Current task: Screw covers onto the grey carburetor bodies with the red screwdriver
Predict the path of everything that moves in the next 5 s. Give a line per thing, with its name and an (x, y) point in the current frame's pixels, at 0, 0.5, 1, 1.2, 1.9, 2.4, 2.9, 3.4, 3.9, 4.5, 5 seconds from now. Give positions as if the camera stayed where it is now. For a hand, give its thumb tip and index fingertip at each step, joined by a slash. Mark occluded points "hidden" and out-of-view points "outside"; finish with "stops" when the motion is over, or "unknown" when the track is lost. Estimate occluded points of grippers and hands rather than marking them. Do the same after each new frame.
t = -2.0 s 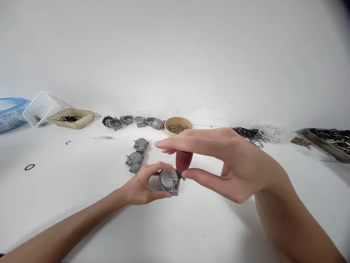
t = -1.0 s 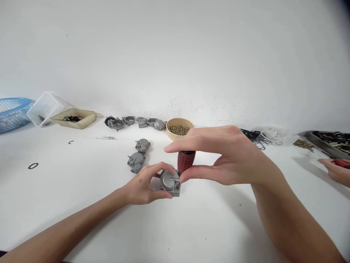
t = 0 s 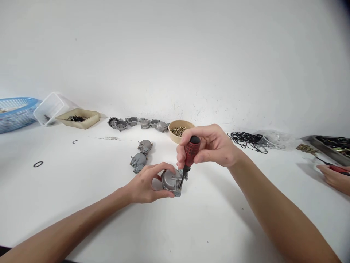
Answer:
red-handled screwdriver: (189, 160) (187, 144) (184, 142) (183, 141) (196, 143) (195, 145) (181, 151) (181, 152) (178, 154) (169, 160) (172, 158)
grey carburetor body with cover: (171, 182) (170, 173) (170, 172) (170, 172) (170, 177) (170, 174) (173, 175) (173, 175) (173, 175) (170, 180) (170, 180)
left hand: (174, 194)/(175, 173) (174, 183)/(170, 166) (174, 180)/(171, 163) (174, 179)/(170, 163) (173, 186)/(170, 172) (168, 181)/(169, 175) (172, 188)/(171, 174) (174, 189)/(172, 173) (176, 188)/(173, 172) (179, 190)/(177, 166) (176, 188)/(176, 164)
right hand: (196, 163)/(180, 147) (188, 137)/(181, 122) (187, 132)/(181, 118) (185, 131)/(180, 118) (201, 135)/(196, 114) (199, 137)/(195, 116) (185, 155)/(175, 130) (183, 153)/(175, 129) (176, 162)/(168, 135) (168, 170)/(151, 148) (167, 165)/(154, 147)

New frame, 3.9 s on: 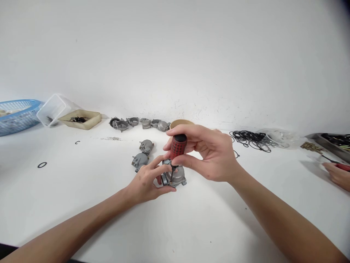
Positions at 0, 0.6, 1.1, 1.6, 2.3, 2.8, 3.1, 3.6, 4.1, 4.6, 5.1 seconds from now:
red-handled screwdriver: (177, 155) (167, 161) (171, 159) (176, 158) (171, 158) (169, 158) (169, 158) (169, 159) (170, 164) (168, 158) (168, 158)
left hand: (176, 188)/(174, 172) (180, 190)/(177, 166) (176, 188)/(177, 164) stops
right hand: (174, 162)/(166, 136) (167, 170)/(149, 149) (166, 166)/(152, 148) (168, 168)/(158, 144) (166, 165)/(154, 150) (169, 165)/(154, 144) (164, 167)/(152, 149) (169, 167)/(151, 145) (176, 167)/(152, 153) (169, 163)/(153, 142) (162, 166)/(155, 147)

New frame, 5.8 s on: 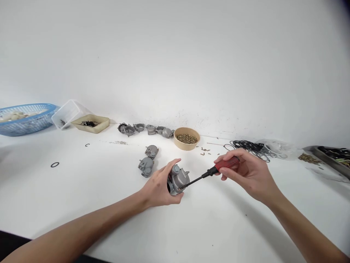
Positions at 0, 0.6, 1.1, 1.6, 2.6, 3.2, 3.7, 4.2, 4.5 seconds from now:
red-handled screwdriver: (213, 170) (212, 182) (213, 178) stops
grey carburetor body with cover: (178, 180) (175, 183) (174, 184) (174, 183) (176, 191) stops
left hand: (178, 194)/(181, 161) (174, 193)/(184, 168) (178, 195)/(185, 171) (177, 195)/(185, 172) (184, 201)/(185, 184) (184, 193)/(183, 179) (183, 194)/(183, 182) stops
right hand: (222, 167)/(224, 162) (217, 173)/(216, 176) (218, 169)/(221, 175) (216, 169)/(219, 175) (219, 173)/(218, 172) (221, 173)/(220, 176) (222, 170)/(219, 176) (223, 177)/(219, 175) (224, 177)/(218, 175)

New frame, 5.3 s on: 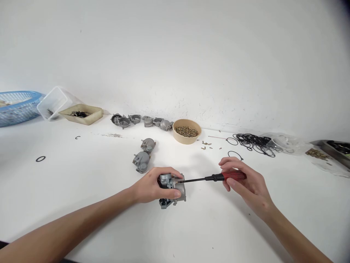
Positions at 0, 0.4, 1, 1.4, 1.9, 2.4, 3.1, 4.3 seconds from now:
red-handled screwdriver: (215, 178) (215, 176) (214, 181) (214, 180) (213, 180) (215, 184) (211, 166) (200, 177)
grey carburetor body with cover: (172, 190) (172, 190) (172, 191) (172, 190) (171, 189) (171, 192) (172, 192) (211, 192)
left hand: (182, 195)/(182, 181) (182, 198)/(182, 181) (182, 200)/(182, 181) (182, 202)/(182, 181) (182, 198)/(181, 180) (181, 203)/(182, 183) (183, 197)/(182, 182) (200, 214)/(198, 172)
right hand: (229, 174)/(223, 173) (229, 177)/(225, 171) (228, 168)/(226, 177) (225, 168)/(219, 176) (221, 174)/(220, 180) (220, 181)/(221, 187) (214, 168)/(214, 167) (215, 203)/(209, 176)

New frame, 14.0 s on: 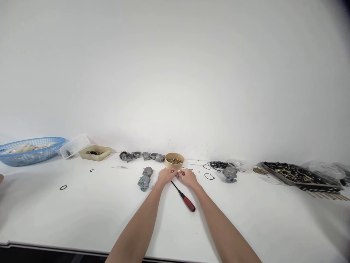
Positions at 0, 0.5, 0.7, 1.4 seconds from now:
left hand: (177, 172)/(174, 173) (177, 173)/(174, 173) (177, 172)/(174, 172) (169, 163)/(167, 166)
right hand: (178, 173)/(179, 178) (178, 173)/(180, 178) (179, 172)/(179, 174) (182, 170)/(178, 167)

